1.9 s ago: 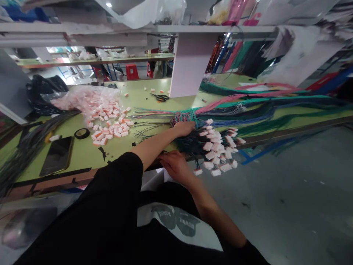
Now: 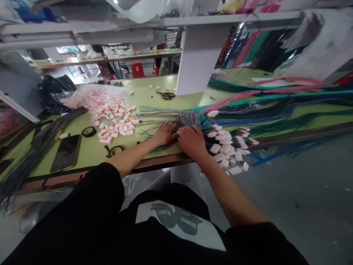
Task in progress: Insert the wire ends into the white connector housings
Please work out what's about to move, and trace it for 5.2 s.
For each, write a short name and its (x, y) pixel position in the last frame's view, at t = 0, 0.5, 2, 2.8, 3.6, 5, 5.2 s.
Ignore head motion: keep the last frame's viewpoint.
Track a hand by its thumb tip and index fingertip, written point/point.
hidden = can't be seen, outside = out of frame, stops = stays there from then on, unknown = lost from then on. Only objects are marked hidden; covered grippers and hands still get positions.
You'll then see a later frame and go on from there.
left hand: (177, 132)/(173, 123) (175, 133)/(172, 126) (178, 142)/(177, 143) (167, 156)/(165, 159) (162, 146)/(164, 144) (161, 137)/(163, 138) (171, 134)/(171, 133)
right hand: (178, 138)/(176, 133) (183, 139)/(190, 126) (187, 136)/(184, 132) (178, 149)/(172, 147) stops

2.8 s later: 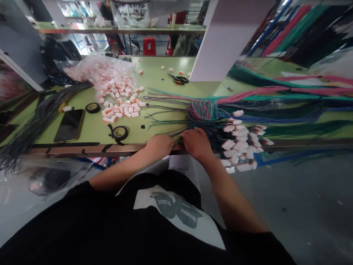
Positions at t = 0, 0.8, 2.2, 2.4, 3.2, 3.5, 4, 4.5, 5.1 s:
left hand: (172, 144)/(169, 147) (168, 133)/(170, 132) (168, 124)/(169, 126) (179, 122)/(179, 122) (179, 120)/(181, 122) (175, 125)/(175, 126) (162, 131)/(160, 134) (157, 133)/(159, 131) (155, 134)/(157, 132)

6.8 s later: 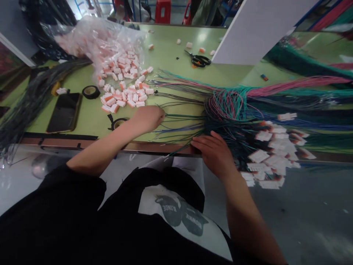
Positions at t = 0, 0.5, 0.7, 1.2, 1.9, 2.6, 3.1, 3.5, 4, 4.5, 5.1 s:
white and orange connector housing: hidden hidden hidden hidden hidden hidden (172, 112) (174, 116) (174, 117) (175, 118) (175, 122)
dark green wire: hidden hidden hidden hidden hidden (181, 136) (184, 121) (186, 123) (184, 126) (182, 127) (179, 129)
right hand: (200, 145)/(189, 144) (201, 146)/(191, 144) (203, 146)/(192, 143) (203, 148)/(192, 144) (196, 142)/(191, 146) (178, 134)/(175, 134) (185, 123)/(182, 124) (186, 124)/(183, 125) (187, 126)/(184, 131) (185, 127)/(182, 133) (180, 130)/(176, 134)

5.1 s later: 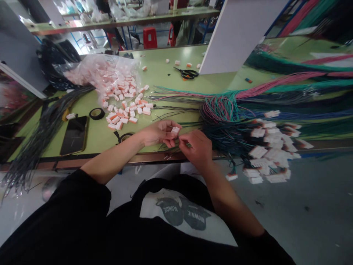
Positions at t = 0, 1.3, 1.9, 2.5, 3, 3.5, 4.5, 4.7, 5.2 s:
white and orange connector housing: (175, 131) (173, 138) (173, 133) (175, 134) (176, 146) (177, 149) (174, 133) stops
thin blue wire: hidden (181, 128) (183, 136) (180, 136) hidden hidden hidden hidden hidden
dark green wire: hidden hidden hidden hidden hidden (178, 122) (183, 129) (183, 132) (181, 133)
left hand: (178, 137)/(179, 128) (176, 145)/(177, 135) (176, 139)/(176, 130) (179, 140)/(178, 131) (177, 153)/(179, 145) (177, 155)/(182, 148) (177, 137)/(179, 129) stops
right hand: (181, 138)/(178, 142) (184, 128)/(181, 128) (185, 136)/(185, 140) (182, 137)/(182, 141) (187, 128)/(186, 132) (178, 124)/(175, 123) (187, 129)/(185, 132) (187, 132)/(185, 135) (184, 133)/(183, 137)

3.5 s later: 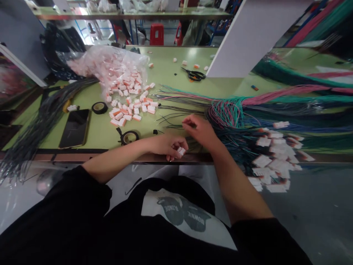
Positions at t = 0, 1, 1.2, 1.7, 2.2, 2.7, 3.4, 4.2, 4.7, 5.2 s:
white and orange connector housing: (181, 152) (178, 134) (177, 134) (178, 133) (178, 135) (179, 136) (181, 144) (179, 134) (177, 127) (177, 127)
dark green wire: (183, 124) (189, 132) (188, 134) (186, 135) (183, 137) (184, 139) hidden hidden hidden hidden
thin black wire: hidden hidden hidden hidden hidden hidden (182, 113) (173, 114) (188, 126) (186, 127)
left hand: (180, 157)/(185, 151) (181, 139)/(183, 132) (181, 138)/(183, 131) (181, 138)/(183, 130) (183, 140)/(183, 132) (182, 142)/(183, 134) (178, 148)/(187, 145) (179, 140)/(184, 134) (180, 134)/(182, 125) (180, 132)/(183, 124)
right hand: (183, 125)/(180, 125) (192, 132)/(190, 135) (192, 135)/(190, 138) (189, 136)/(187, 140) (185, 139)/(182, 141) (185, 140)/(183, 143) (186, 114)/(184, 118) (175, 115)/(172, 114) (191, 126)/(188, 127) (190, 127)/(187, 131)

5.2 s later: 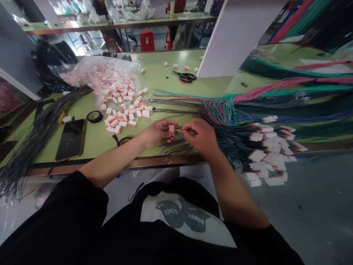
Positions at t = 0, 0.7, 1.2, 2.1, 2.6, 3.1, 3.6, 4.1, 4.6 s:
thin gray wire: hidden hidden hidden hidden hidden (174, 100) (177, 100) (172, 112) (181, 127)
right hand: (184, 129)/(182, 133) (181, 133)/(178, 136) (183, 134)/(180, 137) (182, 134)/(180, 137) (181, 131)/(179, 134) (176, 104)/(176, 104) (178, 102)/(176, 100) (174, 115)/(170, 111) (185, 126)/(182, 128)

